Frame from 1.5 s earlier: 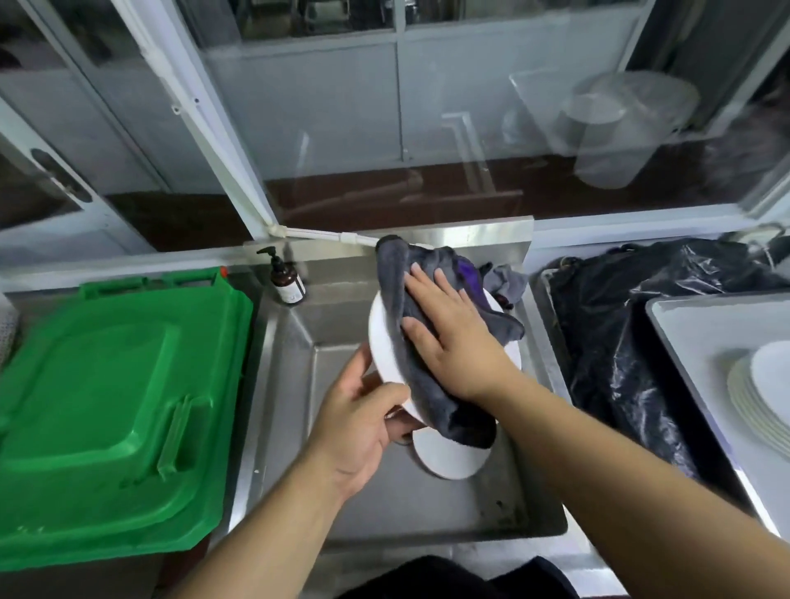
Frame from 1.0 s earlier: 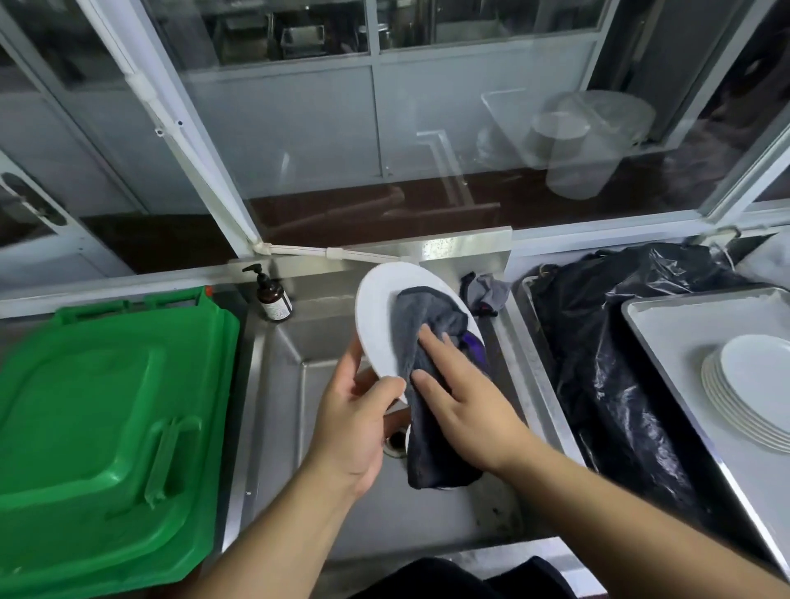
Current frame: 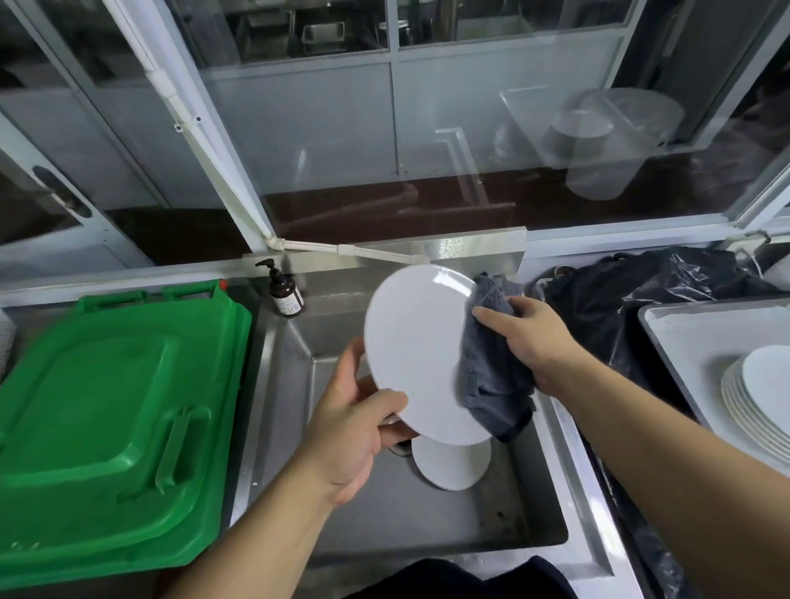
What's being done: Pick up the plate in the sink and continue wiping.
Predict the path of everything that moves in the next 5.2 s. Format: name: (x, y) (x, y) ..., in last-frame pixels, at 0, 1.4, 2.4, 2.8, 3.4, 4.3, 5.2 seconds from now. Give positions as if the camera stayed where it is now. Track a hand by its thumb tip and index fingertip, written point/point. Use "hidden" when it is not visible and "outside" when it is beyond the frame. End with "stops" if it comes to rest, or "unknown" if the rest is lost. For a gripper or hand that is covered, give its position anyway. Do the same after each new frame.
white round plate: (434, 354) (434, 332) (457, 336) (460, 359) (452, 333) (446, 348) (452, 346)
dark gray cloth: (496, 361) (473, 379) (495, 373) (525, 356) (500, 365) (505, 363) (518, 358)
left hand: (405, 399)/(395, 343) (393, 339)/(408, 347) (425, 335)/(422, 348) (424, 337)/(424, 343) (421, 339)/(414, 344) (395, 334)/(397, 336) (401, 338)/(412, 335)
right hand: (473, 310)/(476, 317) (492, 324)/(490, 341) (503, 319)/(500, 333) (501, 296)/(508, 292) (514, 303)/(513, 314) (504, 300)/(507, 300) (510, 296)/(514, 294)

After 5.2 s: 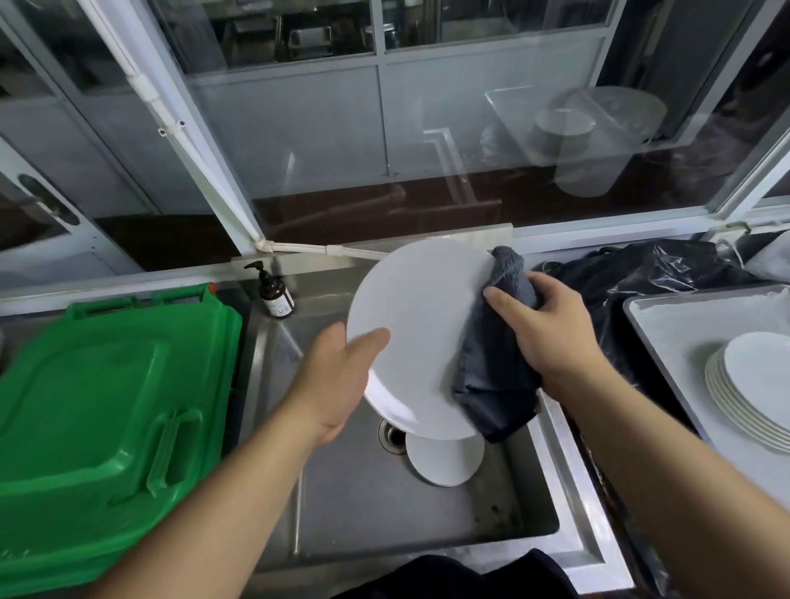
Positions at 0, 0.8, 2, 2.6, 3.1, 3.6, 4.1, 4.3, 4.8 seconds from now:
white round plate: (434, 338) (444, 325) (467, 359) (449, 346) (434, 351) (415, 367) (425, 357) (431, 344) (444, 382)
dark gray cloth: (499, 348) (484, 371) (480, 369) (495, 408) (487, 424) (529, 389) (517, 378) (503, 377) (537, 362)
left hand: (384, 331)/(395, 329) (408, 362)/(414, 326) (463, 427)/(462, 334) (454, 416)/(451, 354) (372, 356)/(387, 346) (355, 364)/(362, 346) (379, 370)/(390, 339) (403, 368)/(411, 337) (404, 349)/(413, 341)
right hand: (490, 288)/(493, 286) (498, 322)/(503, 325) (482, 319)/(451, 336) (487, 317)/(474, 325) (497, 324)/(468, 325) (542, 334)/(498, 330) (500, 331)/(482, 328) (497, 322)/(472, 330) (500, 328)/(488, 335)

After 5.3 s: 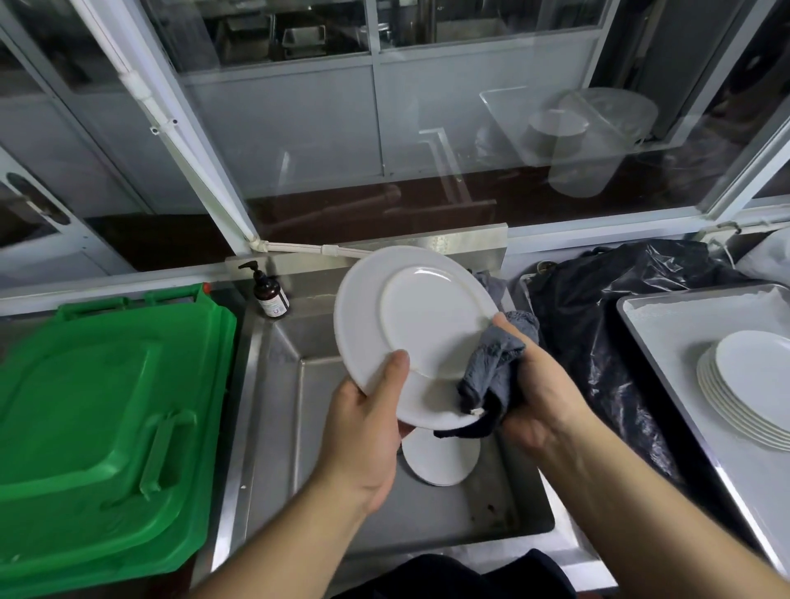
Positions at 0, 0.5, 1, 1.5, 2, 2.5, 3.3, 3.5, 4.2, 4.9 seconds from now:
white round plate: (420, 337) (417, 366) (425, 369) (414, 332) (417, 360) (422, 339) (436, 349) (444, 344) (453, 331) (483, 365)
dark gray cloth: (491, 373) (504, 354) (511, 361) (472, 375) (507, 349) (501, 366) (512, 368) (526, 352) (507, 370) (470, 398)
left hand: (414, 350)/(411, 337) (357, 322)/(368, 314) (361, 341)/(375, 330) (377, 340)/(386, 323) (353, 317)/(365, 310) (372, 349)/(380, 328) (375, 334)/(389, 322) (376, 328)/(393, 317) (433, 374)/(448, 359) (458, 399)/(484, 382)
right hand: (490, 317)/(461, 324) (486, 307)/(471, 311) (491, 320)/(472, 323) (480, 318)/(453, 328) (488, 306)/(472, 309) (492, 314)/(471, 312) (501, 315)/(475, 320) (512, 298)/(487, 307) (520, 319)/(511, 324) (438, 384)/(419, 323)

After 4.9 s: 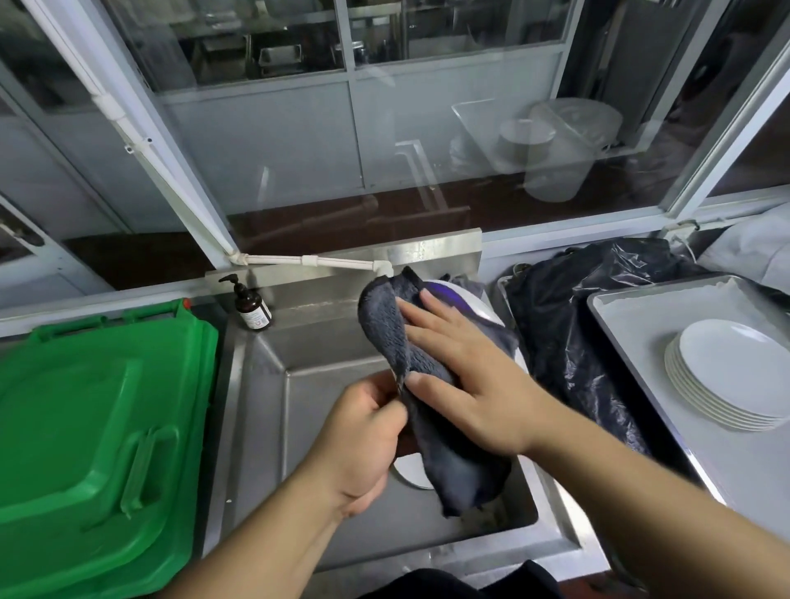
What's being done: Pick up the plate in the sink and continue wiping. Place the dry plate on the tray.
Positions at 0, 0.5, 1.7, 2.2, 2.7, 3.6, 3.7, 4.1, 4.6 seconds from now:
white round plate: (451, 358) (443, 357) (443, 341) (423, 343) (415, 381) (536, 591) outside outside hidden
dark gray cloth: (438, 389) (464, 351) (466, 343) (496, 385) (495, 415) outside outside outside hidden
left hand: (429, 392)/(451, 373) (436, 405)/(448, 390) (409, 402)/(393, 420) (390, 396)/(423, 357) (349, 402)/(346, 362) (453, 517)/(489, 507) (508, 556)/(557, 556) outside unknown
right hand: (407, 377)/(389, 322) (457, 281)/(439, 274) (476, 260)/(451, 277) (484, 344)/(473, 341) (473, 378)/(478, 362) outside outside outside unknown

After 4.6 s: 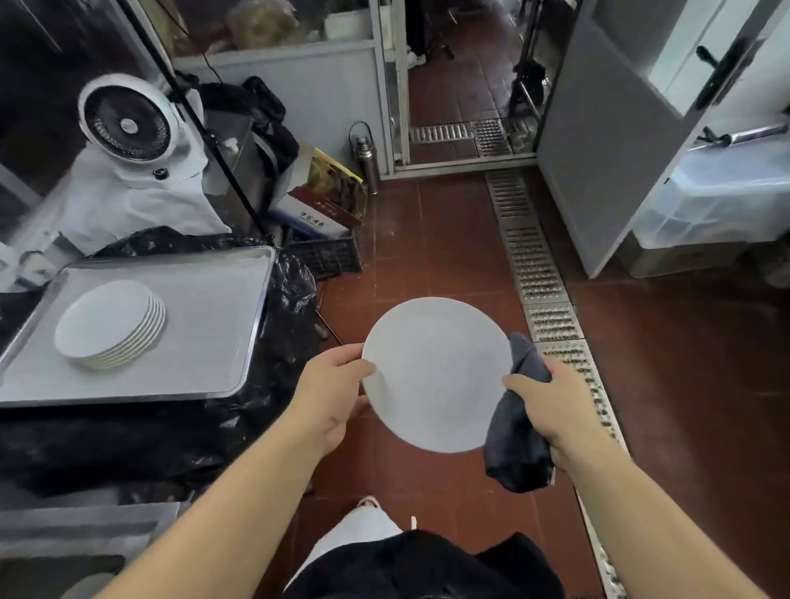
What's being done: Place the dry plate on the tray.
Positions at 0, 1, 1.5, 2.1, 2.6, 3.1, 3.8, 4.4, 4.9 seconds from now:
white round plate: (438, 374) (354, 214) (271, 231) (157, 300) (115, 319) (117, 330) (110, 329) stops
dark gray cloth: (517, 420) (407, 211) (313, 192) (184, 247) (146, 272) (147, 281) (168, 258) (181, 316) (254, 466)
left hand: (368, 370)/(388, 347) (300, 215)/(308, 198) (237, 245)/(232, 228) (128, 330)/(114, 326) (76, 347)/(77, 335) (78, 357)/(86, 356) (111, 356)/(98, 367) (180, 418)/(160, 438) outside
right hand: (506, 377)/(512, 380) (391, 193)/(395, 192) (292, 189)/(294, 187) (165, 246)/(165, 241) (128, 270)/(127, 265) (128, 280)/(128, 276) (139, 259)/(145, 253) (155, 330)/(143, 326) (242, 508)/(206, 518)

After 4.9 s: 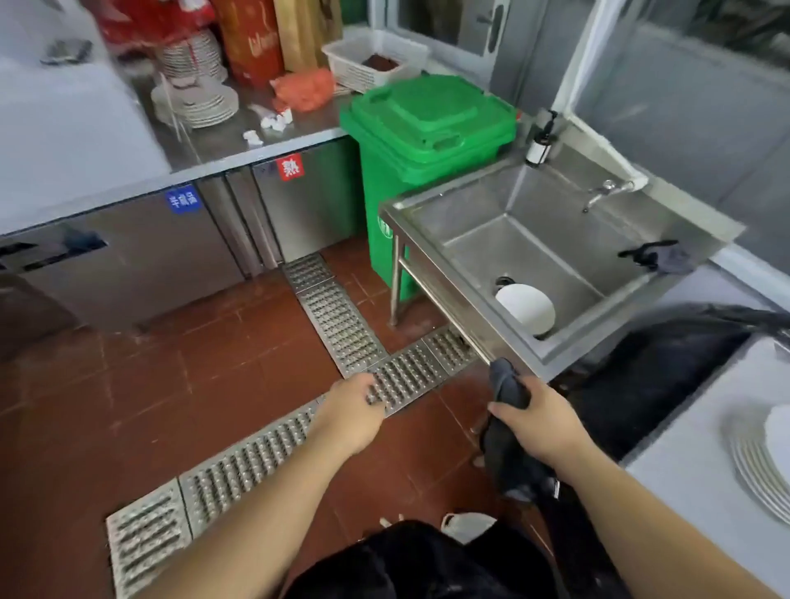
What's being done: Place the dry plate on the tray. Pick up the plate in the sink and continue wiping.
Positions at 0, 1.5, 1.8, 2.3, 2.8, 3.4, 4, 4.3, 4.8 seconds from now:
dark gray cloth: (510, 435) (505, 265) (516, 280) (535, 296) (513, 330) (513, 327) (532, 281) (552, 225) (574, 144)
white round plate: (525, 309) (525, 309) (525, 309) (525, 309) (527, 304) (525, 309) (532, 271) (544, 221) (585, 171)
left hand: (375, 398)/(373, 369) (440, 202)/(449, 196) (472, 222)/(481, 223) (500, 256)/(501, 259) (499, 291)/(502, 293) (498, 296)/(505, 296) (517, 257)/(525, 255) (524, 209)/(536, 202) (558, 159)/(580, 143)
right hand: (488, 403)/(507, 382) (522, 238)/(525, 256) (546, 262)/(539, 276) (565, 289)/(559, 295) (544, 322)/(535, 340) (542, 326)/(535, 332) (560, 275)/(544, 283) (572, 214)/(582, 221) (566, 147)/(577, 130)

